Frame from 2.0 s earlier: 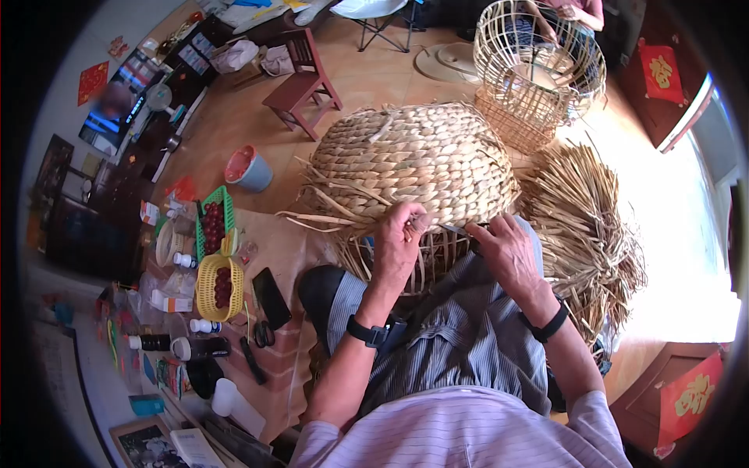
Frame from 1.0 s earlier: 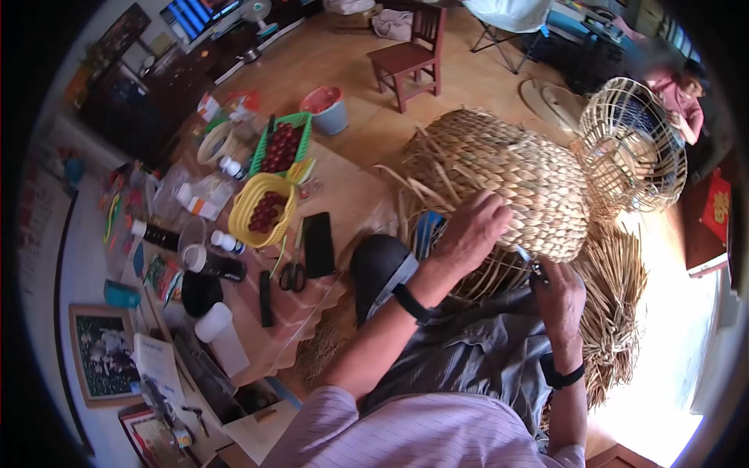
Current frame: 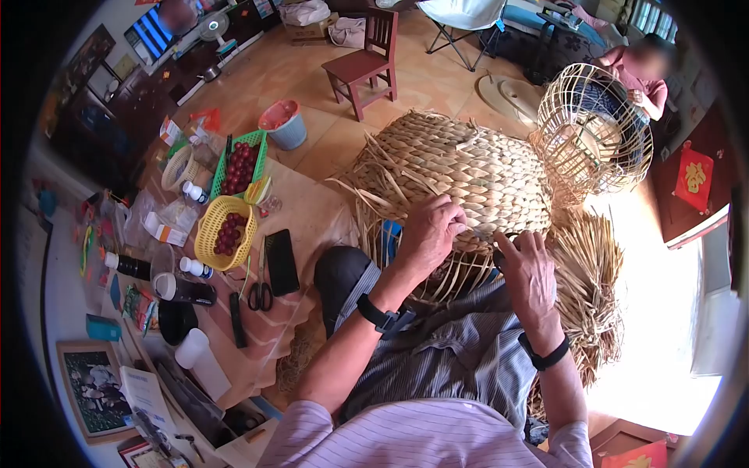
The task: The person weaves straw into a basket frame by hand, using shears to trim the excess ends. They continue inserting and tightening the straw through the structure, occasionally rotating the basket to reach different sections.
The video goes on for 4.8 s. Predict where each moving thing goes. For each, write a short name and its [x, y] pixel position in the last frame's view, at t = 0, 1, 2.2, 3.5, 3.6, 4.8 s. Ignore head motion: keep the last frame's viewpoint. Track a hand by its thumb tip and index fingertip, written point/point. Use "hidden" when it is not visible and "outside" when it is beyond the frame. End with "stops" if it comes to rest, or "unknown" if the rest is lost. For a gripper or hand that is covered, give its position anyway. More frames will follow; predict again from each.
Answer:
left hand: [462, 226]/[459, 221] [464, 221]/[457, 221] [463, 224]/[456, 220] [452, 232]/[452, 223] [451, 228]/[453, 220] [420, 195]/[420, 184]
right hand: [507, 259]/[500, 234] [510, 267]/[505, 240] [507, 262]/[500, 240] [507, 263]/[504, 246] [506, 263]/[504, 244] [489, 270]/[489, 247]

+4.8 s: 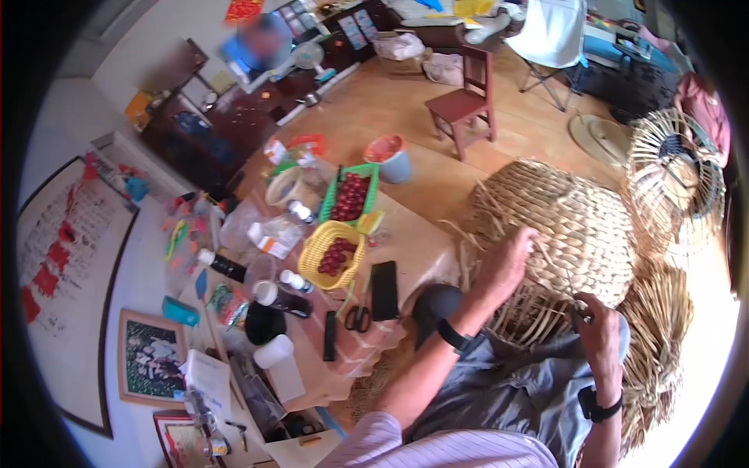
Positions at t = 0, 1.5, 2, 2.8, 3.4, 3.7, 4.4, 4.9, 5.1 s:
black-handled shears: [578, 305] [577, 277] [569, 301] [569, 299] [563, 325] [565, 295] [564, 298] [570, 278] [566, 272]
left hand: [523, 244]/[523, 233] [527, 252]/[526, 238] [540, 287]/[542, 276] [514, 210]/[511, 210] [542, 215]/[548, 202] [526, 278]/[533, 263] [535, 280]/[530, 276] [527, 247]/[534, 233] [529, 250]/[534, 234]
right hand: [574, 319]/[577, 297] [577, 296]/[581, 277] [577, 322]/[577, 293] [577, 325]/[577, 300] [565, 344]/[567, 320] [575, 318]/[573, 292] [575, 322]/[572, 297] [578, 297]/[577, 276] [576, 290]/[575, 266]

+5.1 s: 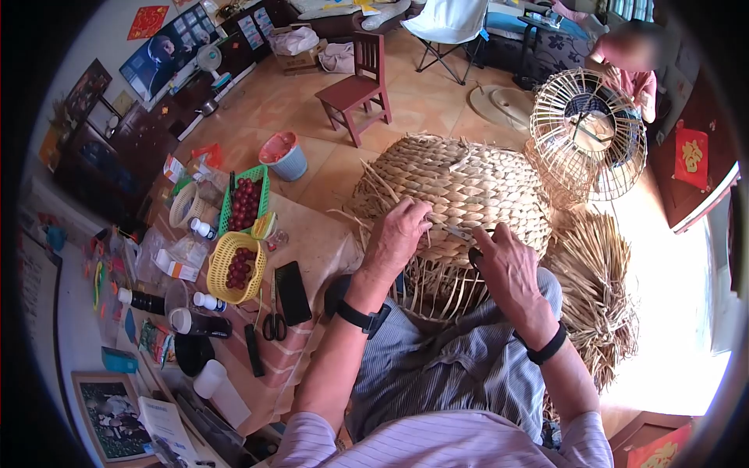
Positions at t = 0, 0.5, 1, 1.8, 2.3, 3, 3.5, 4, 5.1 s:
black-handled shears: [470, 240] [464, 235] [467, 235] [455, 224] [451, 269] [436, 239] [439, 239] [437, 245] [423, 238]
left hand: [427, 225]/[428, 208] [424, 224]/[426, 217] [410, 209]/[410, 197] [414, 208]/[415, 208] [386, 173]/[381, 144] [398, 233]/[401, 228] [387, 215]/[385, 207] [399, 245]/[397, 236] [393, 250]/[383, 250]
right hand: [486, 257]/[480, 233] [482, 249]/[475, 231] [486, 245]/[474, 224] [468, 233]/[466, 225] [461, 282]/[463, 267] [452, 255]/[446, 237] [459, 249]/[450, 234] [452, 264]/[446, 243] [434, 254]/[431, 240]

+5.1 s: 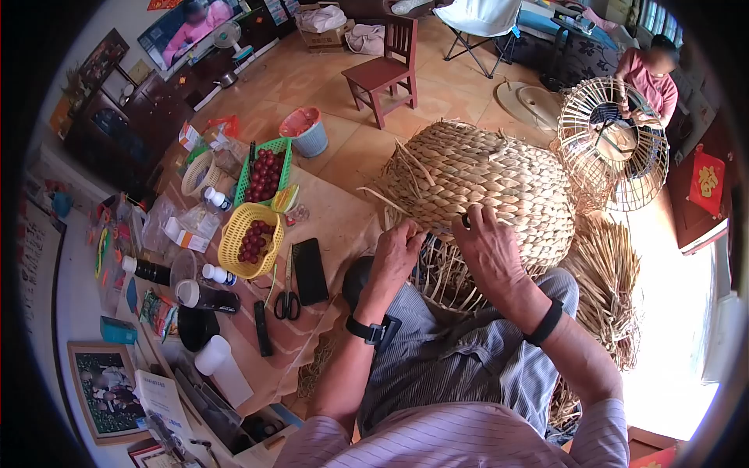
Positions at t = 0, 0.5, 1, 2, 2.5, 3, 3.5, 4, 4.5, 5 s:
black-handled shears: [459, 225] [446, 230] [450, 223] [448, 185] [444, 187] [456, 200] [519, 169] [525, 214] [502, 303] [516, 279]
left hand: [423, 234]/[413, 233] [423, 229]/[418, 229] [423, 186]/[422, 171] [414, 180]/[419, 177] [414, 180]/[419, 174] [370, 129]/[366, 129] [414, 137]/[401, 109] [391, 247]/[392, 242] [405, 189]/[408, 171] [381, 220]/[384, 219]
right hand: [468, 243]/[466, 227] [457, 241]/[459, 232] [457, 241]/[455, 229] [463, 201]/[458, 188] [462, 199]/[459, 190] [468, 200]/[472, 193] [531, 163]/[529, 157] [518, 217]/[514, 204] [506, 318]/[499, 295] [511, 292]/[515, 269]

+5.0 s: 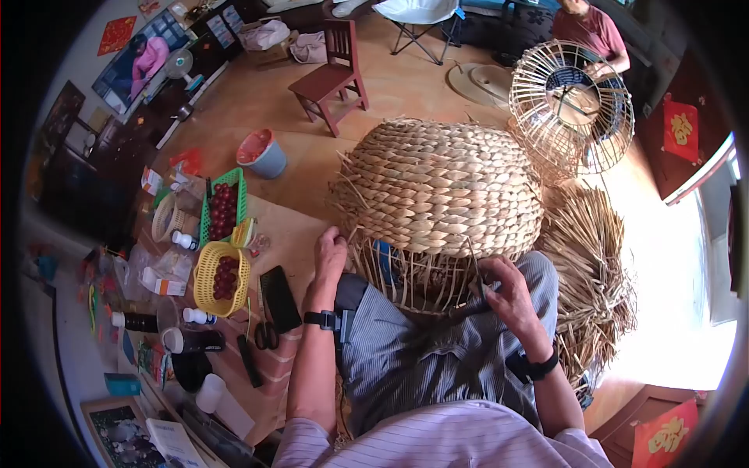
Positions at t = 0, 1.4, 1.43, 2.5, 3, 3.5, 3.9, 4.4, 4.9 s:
partly woven straw basket: [438, 202] [449, 217] [448, 217] [442, 210] stops
black-handled shears: [481, 277] [535, 277] [534, 276] [476, 229] [473, 223] [471, 226] [473, 228] [460, 224] [472, 230]
left hand: [339, 236]/[342, 234] [407, 270]/[415, 264] [407, 269]/[415, 262] [427, 210]/[431, 203] [435, 209]/[440, 205] [432, 208]/[443, 199] [413, 203]/[413, 191] [421, 206]/[422, 200] [417, 233]/[406, 218]
right hand: [478, 291]/[479, 267] [528, 281]/[533, 266] [526, 281]/[533, 266] [485, 238]/[478, 219] [485, 234]/[475, 219] [476, 233]/[473, 222] [481, 237]/[481, 223] [468, 232]/[465, 222] [479, 247]/[478, 227]

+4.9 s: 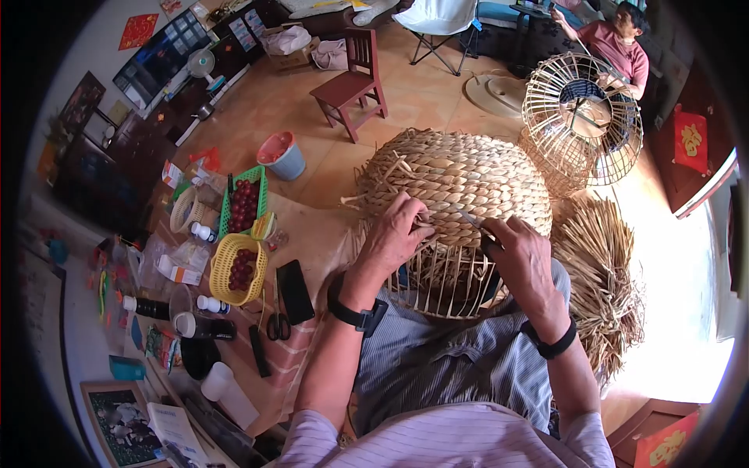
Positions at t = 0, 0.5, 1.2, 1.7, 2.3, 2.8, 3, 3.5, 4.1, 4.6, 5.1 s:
black-handled shears: [481, 228] [478, 249] [464, 247] [474, 259] [484, 285] [471, 244] [458, 226] [455, 234] [468, 263] [462, 259] [431, 232]
left hand: [430, 231]/[420, 216] [422, 225]/[416, 217] [433, 230]/[432, 226] [359, 158]/[350, 158] [445, 214]/[414, 162] [416, 230]/[415, 219] [414, 223]/[415, 218] [411, 220]/[412, 216] [402, 229]/[395, 205] [390, 226]/[395, 221] [386, 224]/[390, 218]
right hand: [488, 245]/[487, 226] [487, 266]/[485, 243] [483, 256]/[475, 242] [484, 269]/[479, 245] [487, 301]/[491, 283] [482, 253]/[478, 237] [469, 239]/[463, 226] [472, 245]/[465, 236] [471, 276]/[466, 255] [469, 267]/[460, 247] [447, 244]/[439, 229]

